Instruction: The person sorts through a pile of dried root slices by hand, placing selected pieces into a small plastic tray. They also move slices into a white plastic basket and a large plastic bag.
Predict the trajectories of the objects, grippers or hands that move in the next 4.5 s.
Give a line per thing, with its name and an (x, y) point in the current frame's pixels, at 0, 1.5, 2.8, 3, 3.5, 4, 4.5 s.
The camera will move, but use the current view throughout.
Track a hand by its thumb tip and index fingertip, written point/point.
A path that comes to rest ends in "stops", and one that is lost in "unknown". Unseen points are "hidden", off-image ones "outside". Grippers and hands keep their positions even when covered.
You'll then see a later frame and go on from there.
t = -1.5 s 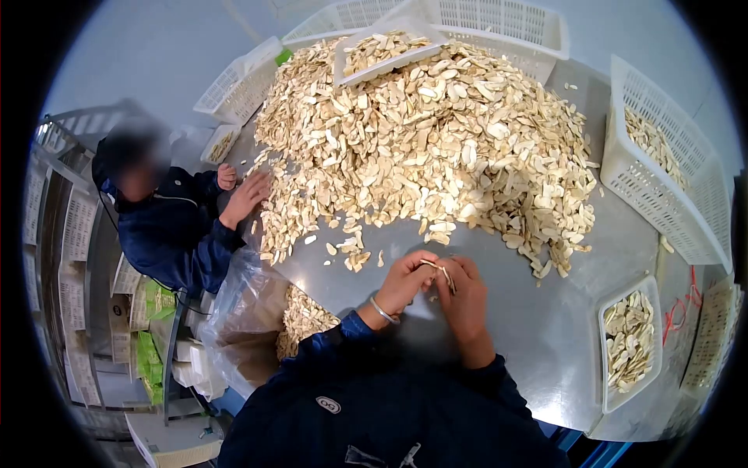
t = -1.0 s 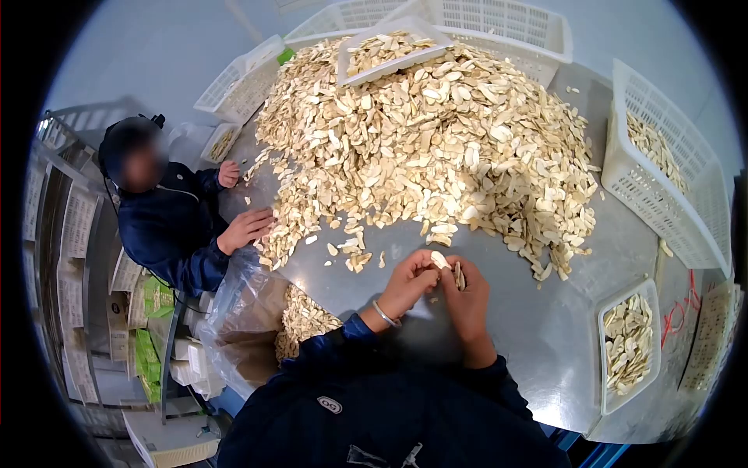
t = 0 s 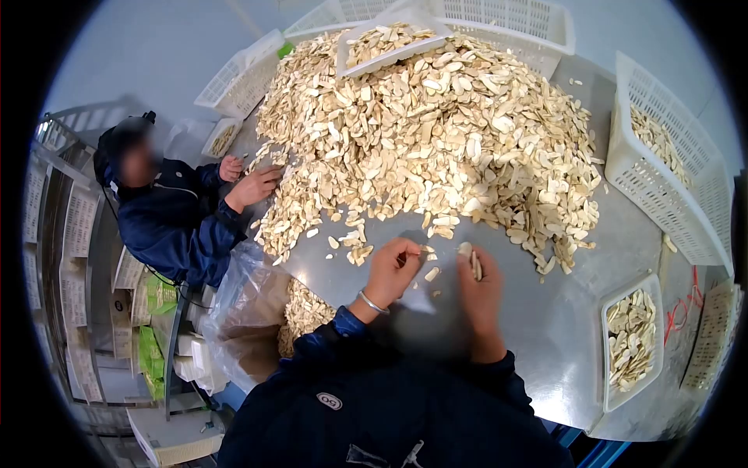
small bunch of dried root slices: (476, 266) (500, 270) (481, 273) stops
left hand: (417, 255)/(417, 254) (470, 279)/(472, 266) (423, 218)/(419, 200) (409, 219)/(403, 201) (423, 238)/(419, 225) (443, 246)/(442, 226) (399, 245)/(394, 243)
right hand: (462, 257)/(465, 251) (511, 246)/(510, 242) (477, 254)/(475, 246) (475, 254)/(472, 245) (474, 255)/(470, 247) (477, 254)/(480, 238) (474, 256)/(473, 245)

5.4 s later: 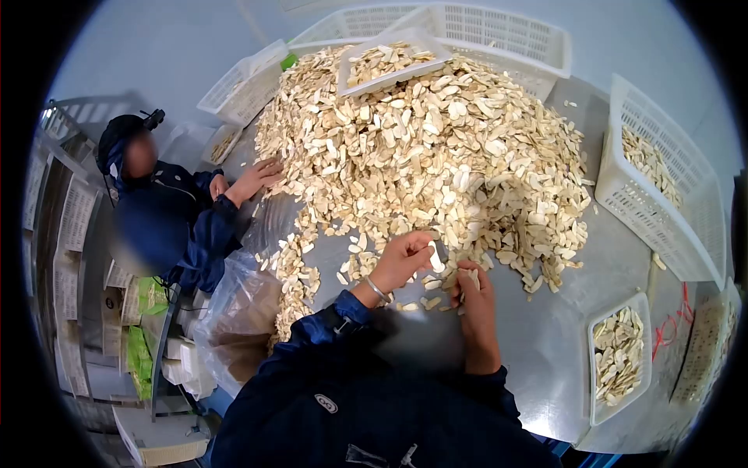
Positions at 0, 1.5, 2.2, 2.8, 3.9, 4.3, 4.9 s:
thin pale root slice: hidden hidden hidden hidden (457, 287) (451, 294) (428, 305)
left hand: (432, 250)/(434, 247) (360, 269)/(363, 270) (365, 277)/(364, 272) (430, 292)/(435, 283) (445, 293)/(446, 284) (455, 301)/(453, 302) (428, 299)/(424, 306)
right hand: (461, 273)/(458, 265) (646, 355)/(661, 354) (463, 281)/(461, 274) (470, 280)/(472, 271) (462, 289)/(458, 285) (464, 296)/(466, 289) (426, 326)/(432, 324)

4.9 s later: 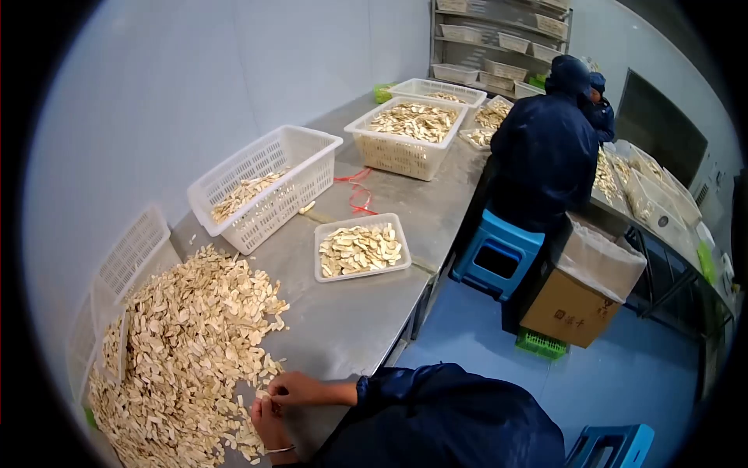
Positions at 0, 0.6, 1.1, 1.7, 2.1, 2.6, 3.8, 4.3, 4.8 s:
thin pale root slice: (263, 395) (275, 383) (282, 363) (269, 378) hidden hidden hidden hidden hidden
left hand: (263, 396)/(268, 400) (268, 384)/(281, 388) (287, 371)/(292, 372) (279, 380)/(286, 380) (246, 430)/(249, 430) (237, 447)/(234, 447) (241, 457)/(238, 457) (226, 448)/(221, 446) (237, 455)/(226, 453)
right hand: (272, 398)/(277, 396) (280, 381)/(287, 393) (291, 367)/(295, 375) (274, 369)/(275, 373) (260, 379)/(267, 387) (251, 416)/(246, 412) (238, 424)/(233, 418) (244, 422)/(236, 414) (237, 437)/(233, 432)

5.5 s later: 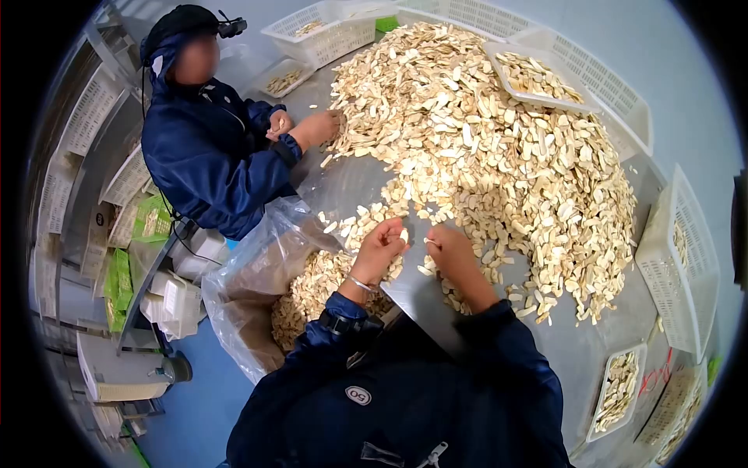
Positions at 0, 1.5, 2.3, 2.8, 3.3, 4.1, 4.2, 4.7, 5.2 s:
thin pale root slice: hidden hidden (442, 278) (452, 273) (448, 278) (451, 274) (451, 275) (454, 277) (462, 291)
left hand: (401, 239)/(402, 223) (444, 290)/(441, 277) (448, 280)/(449, 267) (453, 279)/(457, 270) (450, 284)/(459, 278) (447, 278)/(453, 262) (448, 278)/(454, 265) (450, 279)/(456, 280) (455, 287)/(459, 291)
right hand: (428, 243)/(432, 239) (468, 285)/(470, 279) (459, 288)/(463, 284) (463, 281)/(464, 276) (456, 289)/(459, 287) (461, 279)/(462, 276) (462, 280)/(463, 278) (459, 285)/(461, 284) (456, 293)/(458, 292)

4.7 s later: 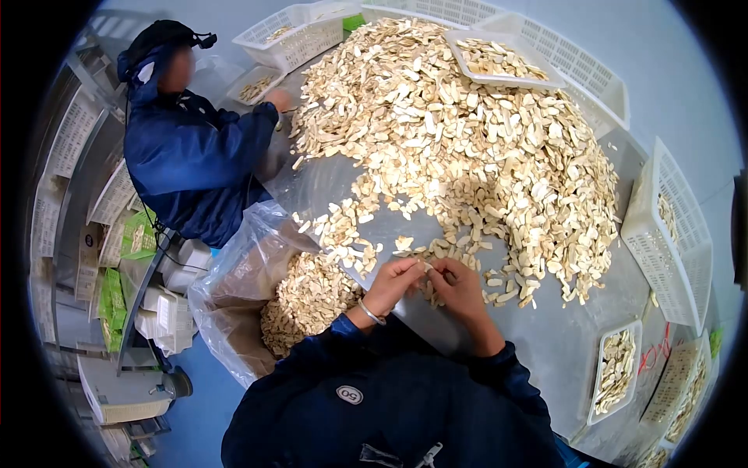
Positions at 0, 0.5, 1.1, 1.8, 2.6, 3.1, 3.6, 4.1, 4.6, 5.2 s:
thin pale root slice: (425, 266) (435, 279) (405, 269) hidden hidden hidden hidden hidden hidden hidden
small bunch of dried root slices: hidden hidden (448, 305) (486, 304) (480, 300) (486, 297) (510, 290) (498, 294) (496, 296) (486, 299)
left hand: (422, 268)/(429, 269) (427, 275)/(432, 279) (403, 246)/(420, 261) (465, 265)/(466, 254) (468, 245)/(465, 240) (465, 249)/(466, 246) (479, 288)/(483, 280) (475, 281)/(472, 269) (452, 278)/(451, 272) (452, 270)/(452, 267)
right hand: (431, 273)/(434, 272) (429, 281)/(431, 281) (447, 286)/(437, 282) (487, 281)/(478, 283) (481, 280)/(471, 279) (494, 275)/(481, 272) (518, 274)/(513, 268) (504, 275)/(495, 272) (500, 277)/(494, 272) (486, 284)/(479, 283)

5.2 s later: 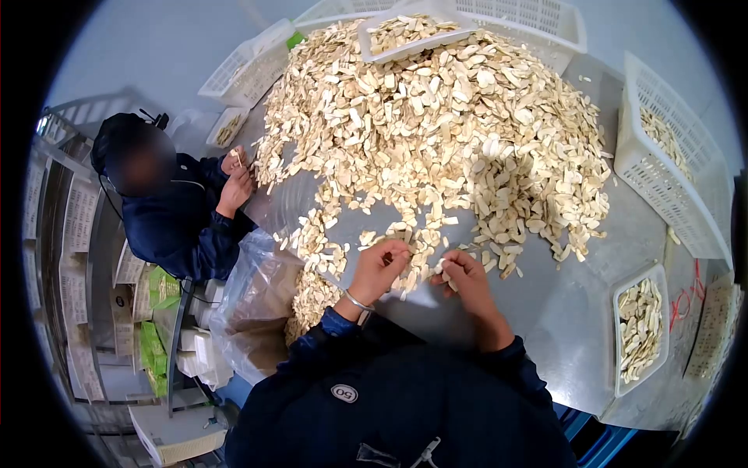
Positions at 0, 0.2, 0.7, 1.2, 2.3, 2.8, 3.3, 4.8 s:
small bunch of dried root slices: (449, 277) (451, 275) (442, 287) hidden (426, 266) (426, 297) (436, 290) (437, 286)
left hand: (407, 255)/(409, 252) (416, 282)/(412, 269) (412, 282)/(414, 266) (414, 280)/(413, 269) (360, 263)/(358, 255) (388, 240)/(388, 229) (366, 243)/(371, 238) (373, 281)/(372, 274)
right hand: (443, 262)/(438, 262) (449, 257)/(443, 257) (436, 268)/(428, 267) (420, 277)/(418, 275) (413, 241)/(407, 245) (413, 274)/(406, 276) (426, 267)/(416, 267) (427, 270)/(423, 271)

